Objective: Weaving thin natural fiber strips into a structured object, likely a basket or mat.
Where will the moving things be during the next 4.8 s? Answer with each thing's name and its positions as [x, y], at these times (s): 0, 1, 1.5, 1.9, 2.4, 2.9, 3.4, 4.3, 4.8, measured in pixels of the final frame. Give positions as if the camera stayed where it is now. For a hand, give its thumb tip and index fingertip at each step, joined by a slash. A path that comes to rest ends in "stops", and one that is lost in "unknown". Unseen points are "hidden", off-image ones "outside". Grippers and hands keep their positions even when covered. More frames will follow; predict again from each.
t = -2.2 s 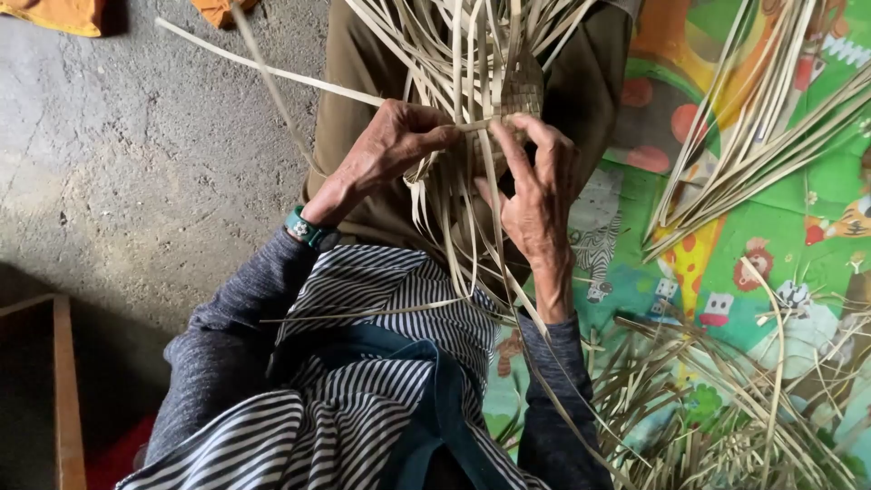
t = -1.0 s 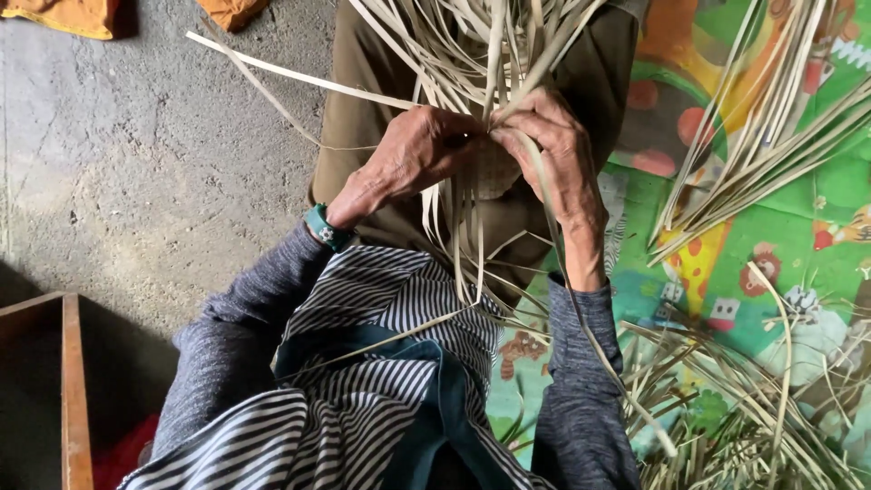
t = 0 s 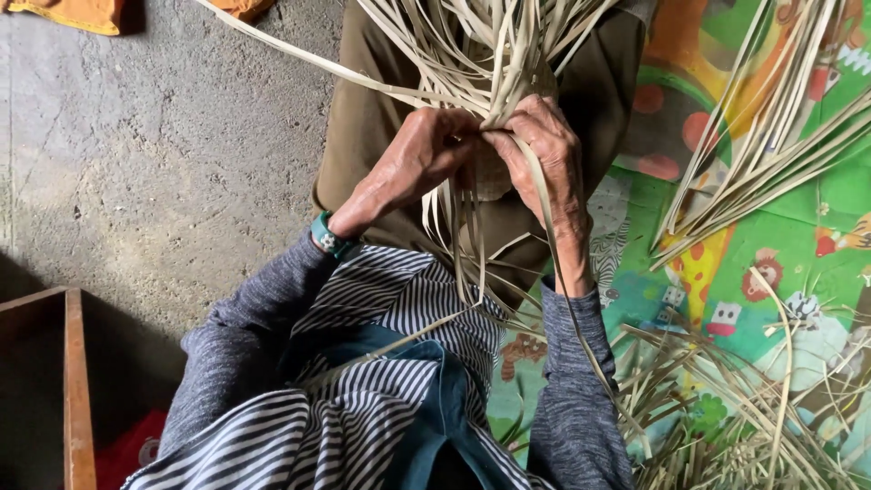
left hand: [474, 145]/[484, 144] [480, 149]/[480, 142] [472, 139]/[467, 159] [471, 139]/[475, 147] [468, 150]/[468, 158] [489, 149]/[476, 153] [493, 137]/[473, 163] [505, 139]/[503, 155] [497, 144]/[494, 136]
right hand: [479, 129]/[492, 130] [479, 128]/[491, 127] [483, 155]/[494, 152] [481, 194]/[484, 176] [543, 77]/[569, 34] [481, 132]/[488, 109] [489, 169]/[493, 170] outside [506, 156]/[504, 121]

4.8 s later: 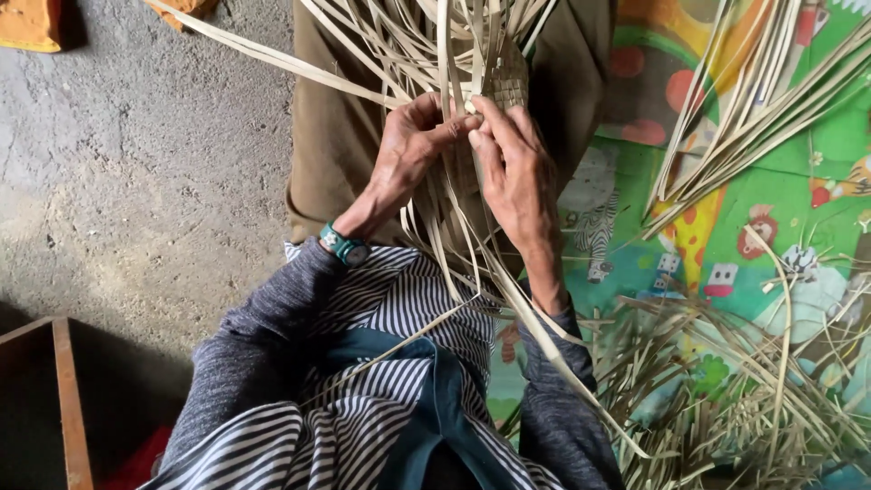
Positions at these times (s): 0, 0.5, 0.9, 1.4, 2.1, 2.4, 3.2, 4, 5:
partly woven palm-strip basket: [476, 112] [474, 116] [477, 117] [477, 123] [480, 122] [480, 121] [468, 130] stops
left hand: [470, 125]/[467, 117] [478, 109]/[456, 33] [477, 112]/[446, 34] [440, 127]/[439, 107] [447, 136]/[445, 144] [452, 136]/[448, 145] [453, 132]/[456, 136] [451, 134]/[445, 134] [447, 138]/[453, 138]
right hand: [481, 138]/[473, 101] [476, 119]/[481, 119] [529, 136]/[596, 56] [478, 110]/[483, 106] [501, 148]/[514, 122] [459, 156]/[455, 134] [461, 122]/[458, 113] [457, 127]/[459, 115] [466, 102]/[467, 93]

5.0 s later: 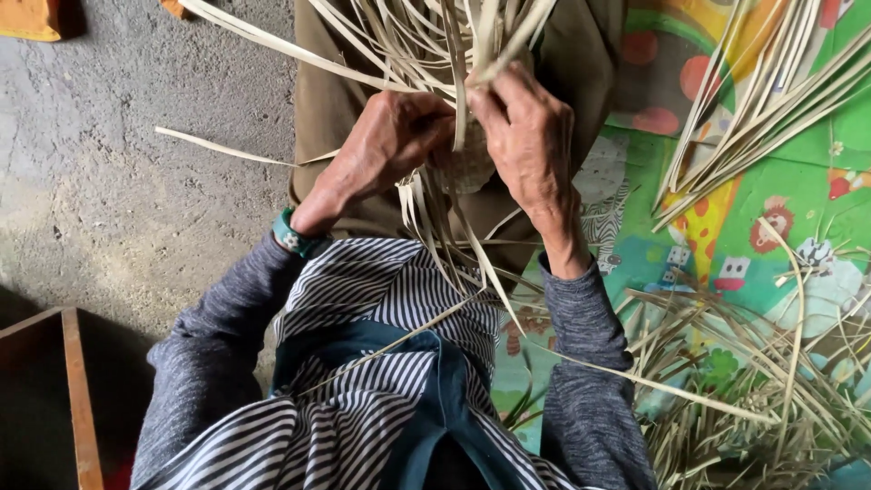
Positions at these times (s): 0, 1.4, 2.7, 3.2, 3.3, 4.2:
partly woven palm-strip basket: [468, 125] [479, 115] [472, 101] [470, 98] [468, 98] [446, 116]
left hand: [451, 129]/[457, 129] [456, 115]/[464, 120] [450, 121]/[450, 108] [439, 133]/[454, 115] [437, 131]/[446, 115] [443, 138]/[440, 131]
right hand: [471, 92]/[472, 83] [481, 155]/[474, 149] [456, 116]/[463, 93] [461, 107]/[467, 87] [454, 111]/[457, 91] [458, 128]/[466, 117]

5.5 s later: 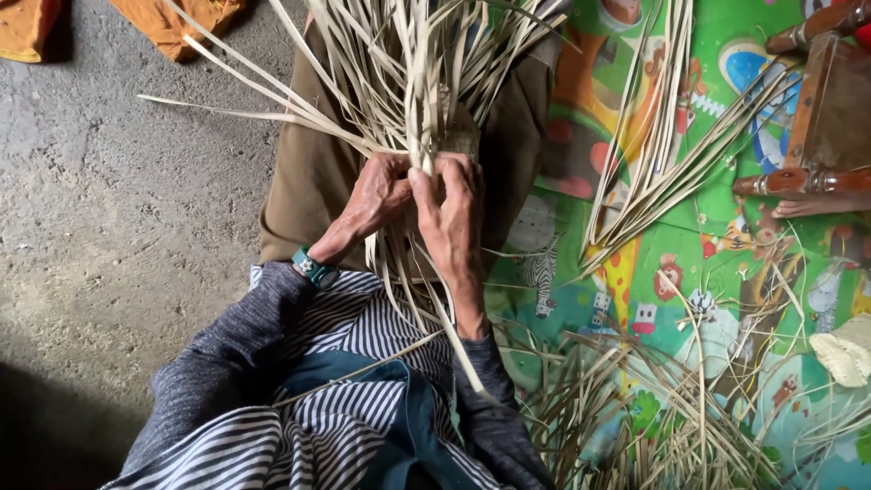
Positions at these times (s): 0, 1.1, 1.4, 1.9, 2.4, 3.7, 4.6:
left hand: [438, 176]/[428, 193] [437, 167]/[433, 126] [455, 148]/[423, 98] [439, 147]/[424, 101] [432, 164]/[425, 148] [424, 177]/[426, 183] [424, 171]/[422, 176]
right hand: [411, 172]/[424, 176] [440, 160]/[435, 143] [437, 162]/[443, 177] [484, 123]/[492, 74] [443, 152]/[443, 150] [431, 176]/[430, 170] [430, 169]/[432, 158]

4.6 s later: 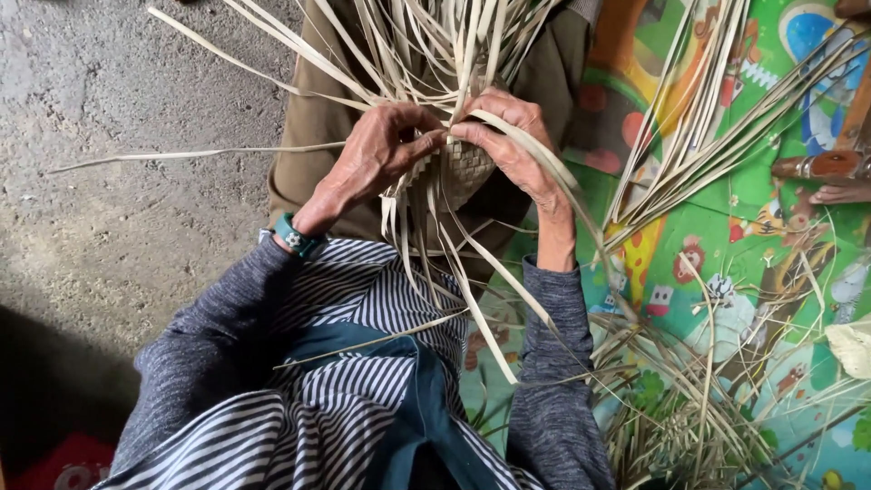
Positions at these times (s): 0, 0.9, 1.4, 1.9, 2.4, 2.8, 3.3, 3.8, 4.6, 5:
left hand: [443, 138]/[440, 143] [451, 147]/[449, 157] [453, 152]/[450, 152] [438, 129]/[437, 147] [455, 145]/[447, 165] [446, 147]/[449, 157] [443, 152]/[451, 137] [451, 165]/[452, 169] [444, 137]/[441, 162] [450, 140]/[439, 160]
right hand: [450, 136]/[454, 124] [464, 135]/[460, 113] [449, 128]/[454, 120] [446, 173]/[453, 175] [461, 125]/[462, 127] [508, 113]/[493, 150] [454, 136]/[452, 132] [461, 112]/[458, 127] [480, 126]/[477, 137] [424, 206]/[456, 172]

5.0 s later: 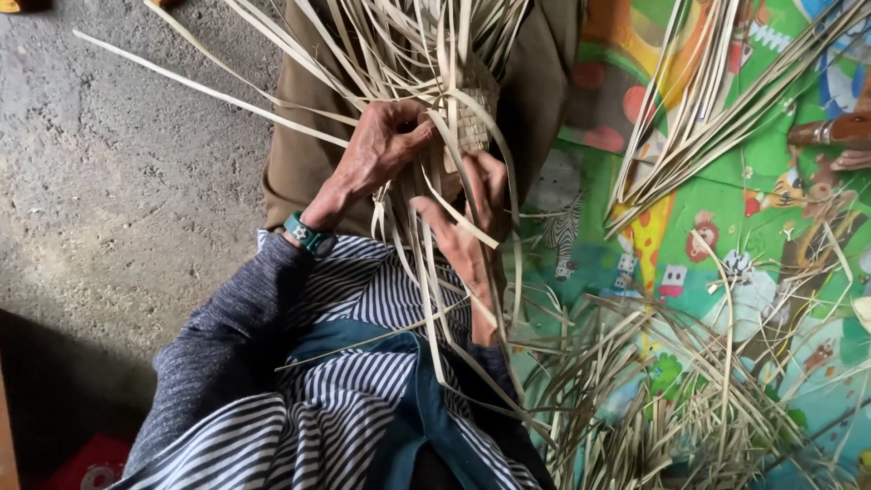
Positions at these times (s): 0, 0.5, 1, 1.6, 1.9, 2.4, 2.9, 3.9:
left hand: [439, 125]/[429, 146] [405, 58]/[417, 33] outside/[356, 25] [423, 102]/[418, 119] [418, 112]/[422, 122] [409, 117]/[414, 119] [408, 114]/[405, 116] [405, 103]/[408, 119]
right hand: [413, 194]/[445, 158] [428, 199]/[415, 196] [451, 251]/[456, 227] [494, 265]/[494, 248] [531, 242]/[606, 233] [412, 100]/[412, 87] [413, 84]/[434, 87] [492, 82]/[492, 77]

